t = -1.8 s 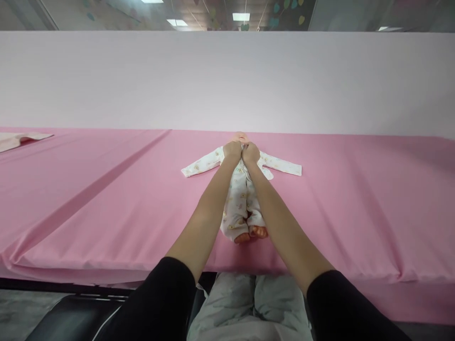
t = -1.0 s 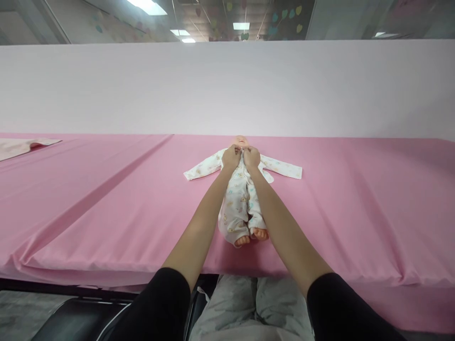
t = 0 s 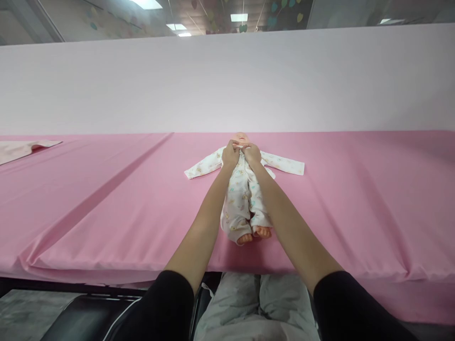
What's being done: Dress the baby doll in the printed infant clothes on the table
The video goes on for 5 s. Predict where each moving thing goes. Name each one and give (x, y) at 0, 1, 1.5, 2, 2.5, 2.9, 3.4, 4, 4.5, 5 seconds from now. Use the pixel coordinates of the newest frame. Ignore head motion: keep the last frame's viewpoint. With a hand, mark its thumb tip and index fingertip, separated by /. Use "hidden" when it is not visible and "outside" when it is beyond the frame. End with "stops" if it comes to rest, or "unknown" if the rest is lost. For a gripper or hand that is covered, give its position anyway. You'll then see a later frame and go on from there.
left hand: (237, 149)/(239, 144) (240, 154)/(243, 153) (240, 154)/(243, 153) (238, 154)/(240, 153) (239, 157)/(240, 153) (240, 155)/(239, 151) (240, 155)/(238, 149) (236, 161)/(241, 157) (240, 166)/(242, 164) (239, 164)/(238, 160)
right hand: (244, 149)/(242, 149) (248, 156)/(246, 155) (247, 154)/(242, 152) (247, 156)/(240, 155) (243, 157)/(242, 154) (243, 157)/(242, 153) (243, 156)/(246, 153) (247, 156)/(243, 155) (249, 167)/(248, 167) (247, 166)/(245, 166)

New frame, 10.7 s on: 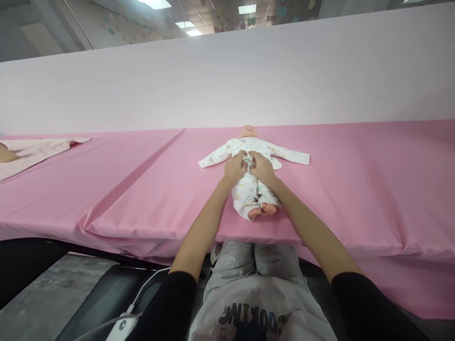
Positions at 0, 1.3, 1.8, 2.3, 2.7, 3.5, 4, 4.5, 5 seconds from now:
white printed baby shirt: (250, 148) hidden hidden (265, 155) (250, 149) stops

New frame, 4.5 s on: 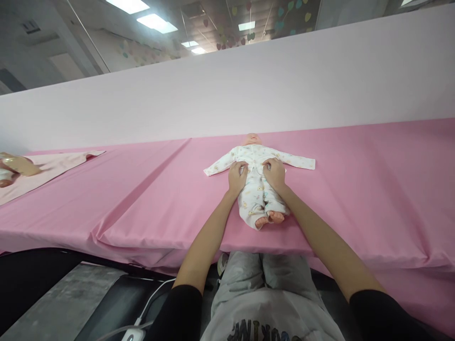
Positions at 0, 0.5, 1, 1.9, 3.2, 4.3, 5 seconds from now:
left hand: (246, 167)/(249, 166) (245, 167)/(248, 166) (245, 167)/(249, 166) (247, 168)/(250, 166) (250, 162)/(251, 160) (253, 147)/(252, 148) (250, 153)/(252, 152)
right hand: (267, 166)/(263, 166) (267, 166)/(262, 166) (267, 166)/(262, 166) (265, 157)/(261, 155) (259, 143)/(256, 146) (258, 147)/(256, 147) (259, 155)/(254, 153)

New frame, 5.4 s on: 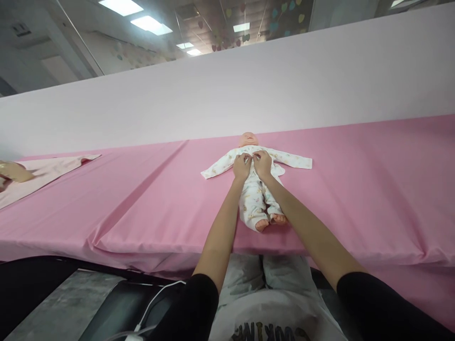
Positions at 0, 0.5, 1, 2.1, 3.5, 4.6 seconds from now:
left hand: (250, 157)/(251, 157) (250, 158)/(252, 159) (249, 160)/(251, 161) (251, 167)/(253, 167) (228, 164)/(229, 159) (246, 171)/(251, 168)
right hand: (256, 157)/(252, 155) (256, 157)/(253, 157) (252, 165)/(251, 159) (256, 166)/(256, 168) (292, 161)/(289, 155) (264, 178)/(268, 180)

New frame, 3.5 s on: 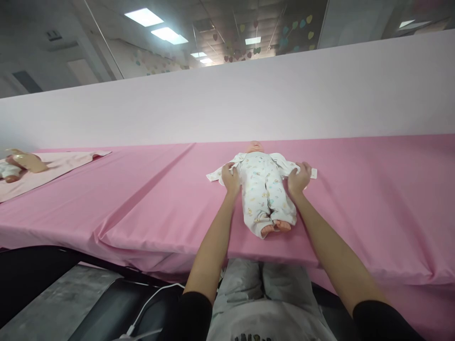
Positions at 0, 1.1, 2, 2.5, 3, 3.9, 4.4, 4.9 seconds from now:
white printed baby pants: (266, 202) (268, 205) (269, 206) (269, 206) (269, 207) (269, 203) (272, 212) (272, 222)
left hand: (234, 169)/(235, 164) (251, 176)/(256, 174) (248, 182)/(250, 182) (248, 182)/(250, 182) (248, 182)/(251, 182) (252, 176)/(248, 181) (266, 192)/(256, 196) (280, 245)/(265, 202)
right hand: (297, 169)/(294, 163) (268, 184)/(272, 187) (270, 185)/(272, 185) (270, 185)/(272, 186) (270, 185)/(272, 185) (269, 177)/(280, 183) (267, 194)/(275, 190) (284, 236)/(281, 204)

